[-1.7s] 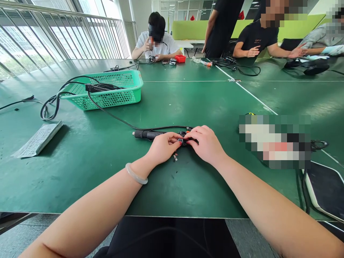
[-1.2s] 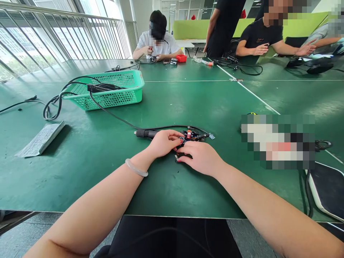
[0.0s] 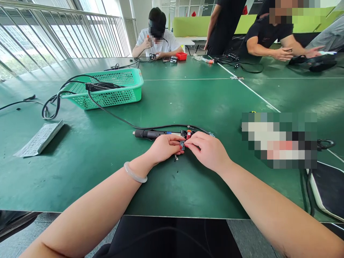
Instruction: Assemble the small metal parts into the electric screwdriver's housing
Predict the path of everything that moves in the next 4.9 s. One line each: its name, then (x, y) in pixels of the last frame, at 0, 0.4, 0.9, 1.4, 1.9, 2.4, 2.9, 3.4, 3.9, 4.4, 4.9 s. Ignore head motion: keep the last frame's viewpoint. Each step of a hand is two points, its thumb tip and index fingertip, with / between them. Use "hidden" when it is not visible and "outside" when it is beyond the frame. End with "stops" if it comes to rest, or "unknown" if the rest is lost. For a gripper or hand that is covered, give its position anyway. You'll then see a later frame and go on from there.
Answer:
small silver metal clip: (176, 158) (176, 158) (176, 158) (180, 158) (183, 159) (185, 161) stops
right hand: (188, 143)/(185, 145) (187, 142)/(186, 144) (186, 146)/(183, 148) (182, 160)/(180, 161) (185, 157)/(183, 160) (189, 156)/(184, 161) (189, 150)/(185, 151) (189, 152)/(183, 151) (181, 153)/(181, 155) (181, 153)/(180, 155) (186, 145)/(181, 149)

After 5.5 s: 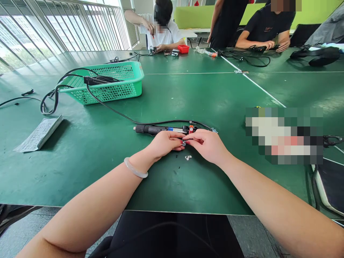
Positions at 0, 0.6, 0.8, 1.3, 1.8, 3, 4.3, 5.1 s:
small silver metal clip: (187, 158) (187, 158) (187, 158) (186, 157) (187, 156) (190, 143) stops
right hand: (188, 140)/(183, 140) (190, 154)/(188, 155) (189, 155)/(187, 158) (190, 155)/(189, 157) (190, 150)/(190, 156) (194, 140)/(192, 144) (188, 140)/(192, 146) (192, 138)/(195, 143)

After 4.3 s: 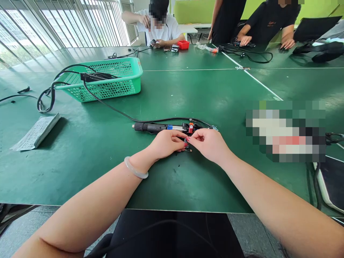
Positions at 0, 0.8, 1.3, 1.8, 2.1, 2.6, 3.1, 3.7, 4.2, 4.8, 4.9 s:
small silver metal clip: (189, 150) (189, 150) (187, 151) (187, 144) (186, 144) (186, 142) hidden hidden hidden hidden hidden
right hand: (188, 138)/(192, 144) (192, 136)/(194, 141) (190, 148)/(190, 151) (193, 140)/(187, 143) (191, 138)/(184, 142) (191, 133)/(187, 135) (188, 139)/(184, 136) (189, 141)/(186, 140) stops

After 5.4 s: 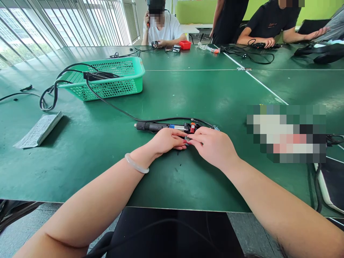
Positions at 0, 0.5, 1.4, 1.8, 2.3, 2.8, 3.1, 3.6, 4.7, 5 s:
left hand: (187, 143)/(189, 137) (187, 142)/(189, 137) (189, 136)/(186, 140) (189, 138)/(188, 140) (192, 148)/(190, 143) stops
right hand: (191, 139)/(187, 137) (192, 139)/(192, 137) (189, 144)/(194, 151) (195, 145)/(197, 151) (197, 145)/(193, 147) (196, 144)/(196, 143) (185, 158)/(180, 158) (187, 154)/(186, 159) (197, 143)/(203, 147) (196, 144)/(200, 143)

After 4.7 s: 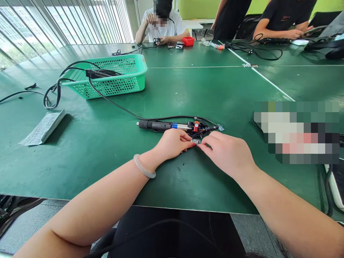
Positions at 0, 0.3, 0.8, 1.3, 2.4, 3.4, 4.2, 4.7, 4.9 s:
right hand: (201, 142)/(207, 146) (200, 143)/(203, 142) (199, 144)/(201, 142) (200, 143)/(201, 142) (201, 145)/(198, 143) (200, 145)/(198, 142) (199, 144)/(198, 142) (194, 145)/(198, 147) (194, 144)/(196, 145)

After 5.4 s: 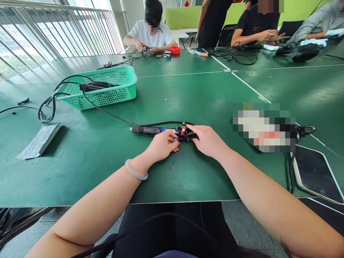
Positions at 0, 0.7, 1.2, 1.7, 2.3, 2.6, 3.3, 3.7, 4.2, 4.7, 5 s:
black corded electric screwdriver: (166, 131) (132, 146) (110, 151) (110, 151) (109, 151) (107, 152) (115, 149) (132, 144) (166, 132) stops
small blue circuit board: (175, 140) hidden hidden (98, 178) (100, 178) (95, 177) (97, 177) (132, 166) (175, 147) (176, 139) hidden
left hand: (179, 144)/(177, 140) (117, 174)/(130, 171) (89, 181)/(105, 174) (90, 182)/(99, 177) (94, 178)/(102, 174) (90, 176)/(94, 171) (102, 175)/(102, 175) (134, 167)/(137, 165) (178, 149)/(179, 149) (176, 138)/(178, 142) (167, 133)/(170, 137)
right hand: (193, 138)/(186, 126) (143, 176)/(141, 156) (117, 182)/(118, 161) (115, 183)/(118, 160) (111, 186)/(116, 161) (106, 190)/(110, 162) (130, 175)/(128, 156) (158, 160)/(154, 155) (196, 140)/(184, 128) (197, 134)/(187, 124) (198, 134)/(187, 124)

